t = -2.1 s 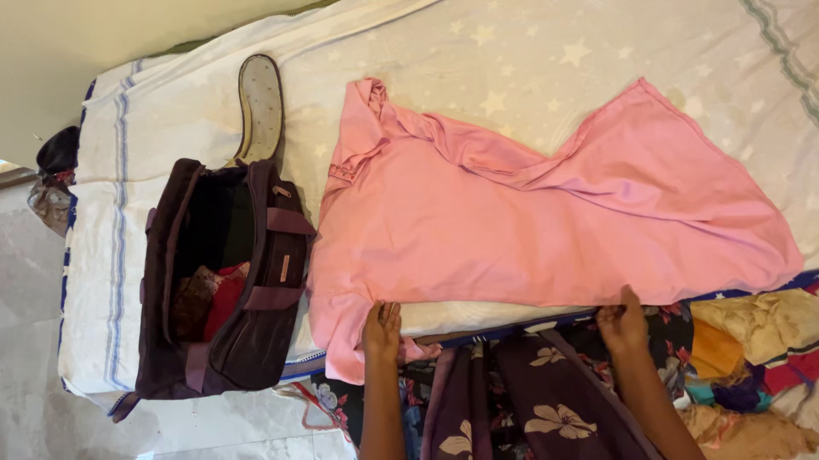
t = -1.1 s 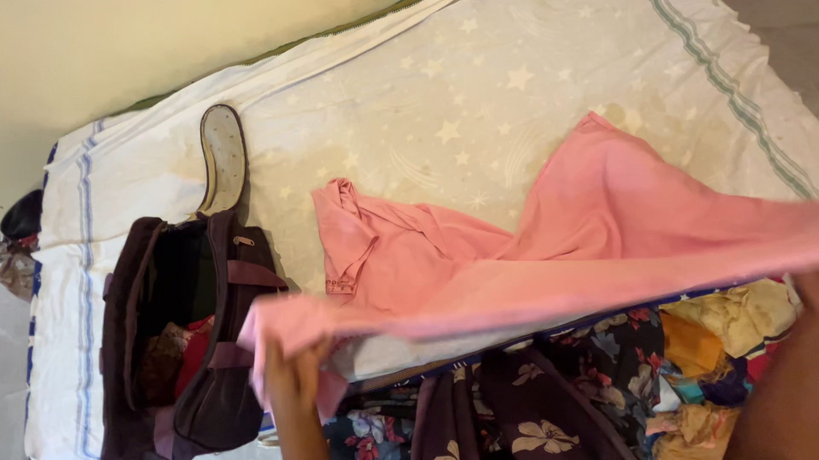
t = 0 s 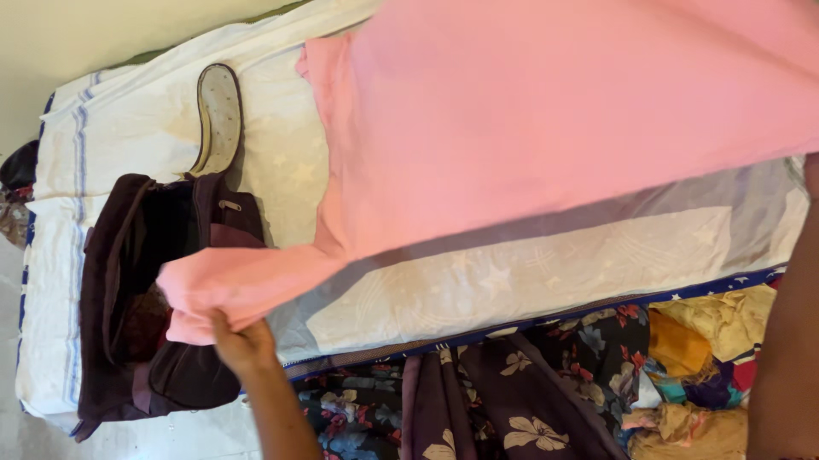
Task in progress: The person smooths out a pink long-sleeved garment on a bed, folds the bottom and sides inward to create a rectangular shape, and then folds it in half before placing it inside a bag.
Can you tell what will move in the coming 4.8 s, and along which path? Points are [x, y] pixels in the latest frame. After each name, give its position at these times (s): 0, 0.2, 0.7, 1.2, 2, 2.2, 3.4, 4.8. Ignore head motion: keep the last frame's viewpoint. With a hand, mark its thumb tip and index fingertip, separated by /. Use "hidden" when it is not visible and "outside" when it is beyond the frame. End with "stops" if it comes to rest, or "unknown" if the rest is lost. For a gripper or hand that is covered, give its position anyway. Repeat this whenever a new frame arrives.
pink long-sleeved garment: [550, 109] [549, 145] [551, 165] [558, 165] [532, 171] [533, 176] [511, 172] [511, 176]
left hand: [211, 315]/[213, 296] [271, 341]/[268, 325] [282, 367]/[277, 359] [323, 286]/[299, 281] [317, 299]/[309, 284] [312, 299]/[306, 283] [319, 166]/[321, 157] [302, 210]/[297, 207]
right hand: [798, 189]/[808, 190] [796, 196]/[809, 199] [780, 225]/[799, 234] [737, 237]/[765, 250] [711, 240]/[742, 242] unknown

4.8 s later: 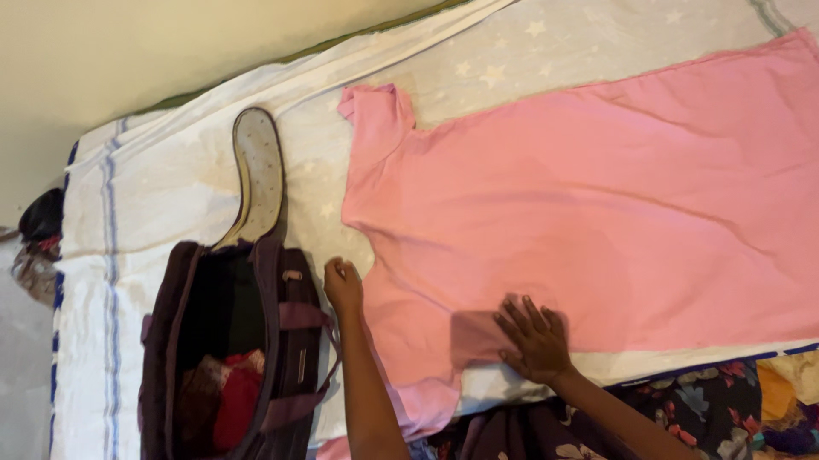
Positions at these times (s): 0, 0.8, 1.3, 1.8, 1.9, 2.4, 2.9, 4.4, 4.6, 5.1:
pink long-sleeved garment: [589, 224] [606, 226] [605, 227] [608, 228] [602, 224] [593, 211] [585, 203] [567, 229] [576, 231] [578, 227]
left hand: [348, 262]/[341, 259] [414, 319]/[400, 301] [356, 375]/[331, 361] [499, 303]/[487, 276] [436, 313]/[422, 290] [518, 277]/[506, 252] [540, 273]/[539, 247] [362, 381]/[341, 379] [368, 392]/[340, 396] [406, 447]/[377, 438]
right hand: [498, 352]/[496, 312] [472, 379]/[466, 344] [784, 302]/[818, 283] [542, 324]/[542, 292] [632, 293]/[643, 260] [618, 238]/[621, 212] [658, 103]/[681, 73] unknown

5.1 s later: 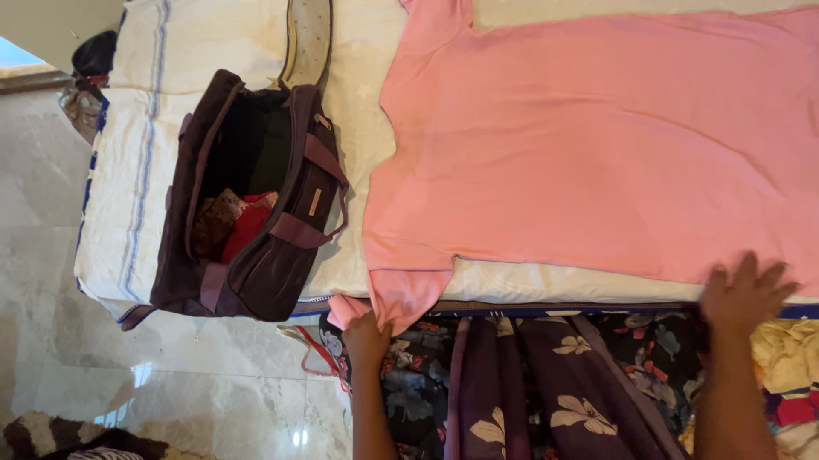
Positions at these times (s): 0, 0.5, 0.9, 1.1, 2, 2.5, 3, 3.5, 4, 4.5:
pink long-sleeved garment: [608, 147] [615, 146] [615, 148] [623, 148] [641, 154] [641, 151] [635, 197] [634, 216] [634, 200] [621, 185]
left hand: [394, 325]/[369, 313] [378, 360]/[354, 349] [378, 413]/[352, 383] [380, 398]/[340, 365] [405, 247]/[408, 251] [347, 234]/[355, 230] [319, 283]/[331, 268] [320, 318]/[326, 305] [335, 285]/[335, 276] [367, 225]/[356, 215]
right hand: [721, 263]/[755, 252] outside outside outside outside outside outside outside outside outside

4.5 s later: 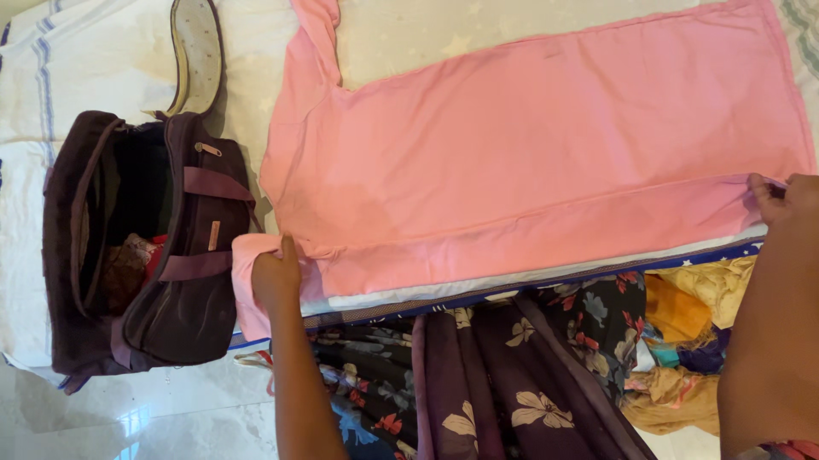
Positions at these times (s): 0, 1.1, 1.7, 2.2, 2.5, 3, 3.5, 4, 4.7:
left hand: [289, 247]/[277, 239] [434, 234]/[430, 224] [433, 222]/[430, 220] [445, 241]/[434, 214] [485, 248]/[474, 219] [520, 265]/[513, 229] [554, 257]/[557, 222] [555, 256]/[562, 225] [379, 289]/[368, 264]
right hand: [793, 155]/[770, 155] [535, 221]/[533, 203] [530, 220]/[528, 211] [650, 204]/[675, 171] [802, 196]/outside outside [730, 170]/[764, 139] [705, 171]/[729, 138] [451, 266]/[452, 230]

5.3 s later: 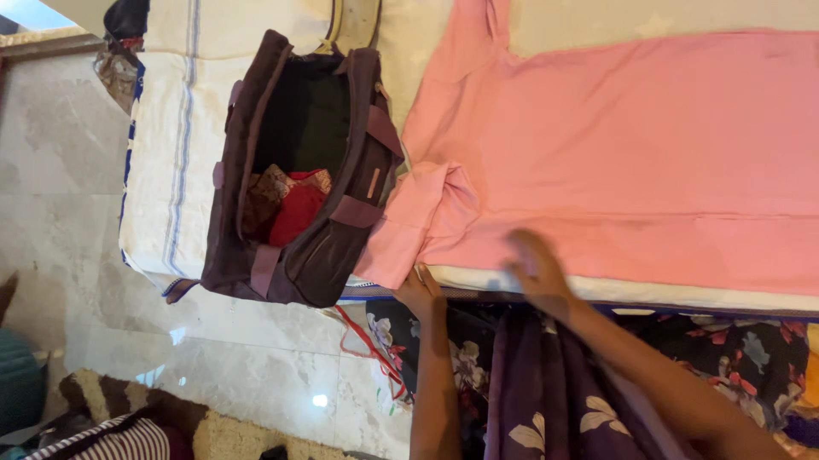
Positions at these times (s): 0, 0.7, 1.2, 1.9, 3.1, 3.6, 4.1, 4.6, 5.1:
pink long-sleeved garment: [640, 160] [619, 161] [636, 162] [653, 160] stops
left hand: [422, 263]/[411, 254] [413, 257]/[393, 240] [390, 240]/[383, 231] [397, 241]/[401, 222] [414, 245]/[402, 228] [461, 258]/[451, 238] [423, 246]/[407, 231] [406, 226]/[401, 214] [405, 217]/[401, 206]
right hand: [509, 263]/[510, 238] [476, 196]/[480, 171] [591, 167]/[580, 130] [652, 204]/[650, 160] [630, 236]/[677, 203] [654, 212]/[669, 180] [652, 241]/[664, 216] [639, 240]/[637, 228] [638, 243]/[633, 235]

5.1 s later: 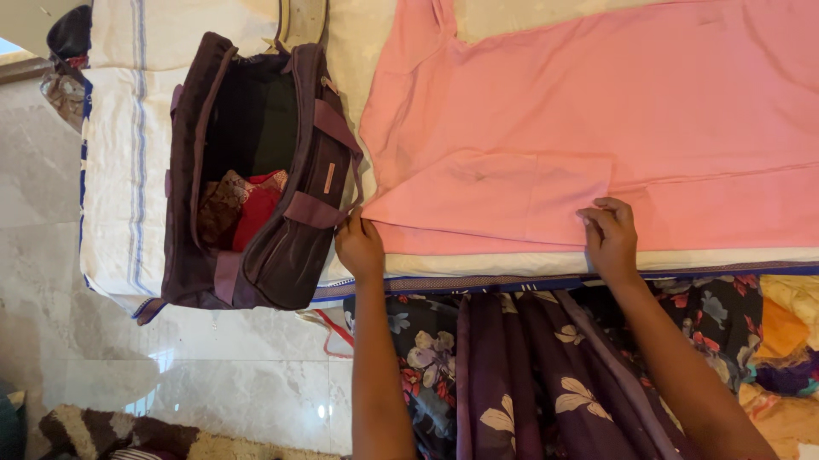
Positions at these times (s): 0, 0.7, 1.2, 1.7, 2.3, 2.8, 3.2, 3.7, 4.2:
pink long-sleeved garment: [591, 138] [591, 136] [595, 134] [607, 139] [613, 144] [624, 141] [628, 137] [632, 131] [622, 131]
left hand: [365, 219]/[360, 208] [427, 235]/[427, 218] [437, 216]/[432, 201] [481, 194]/[475, 166] [464, 212]/[460, 201] [504, 203]/[501, 197] [504, 194]/[502, 191] [480, 213]/[485, 196] [346, 260]/[328, 262]
right hand: [589, 219]/[583, 211] [551, 246]/[551, 231] [542, 222]/[541, 201] [581, 180]/[600, 150] [626, 189]/[627, 176] [621, 185]/[624, 182] [623, 177]/[626, 176] [659, 175]/[660, 163] [718, 168]/[722, 165]

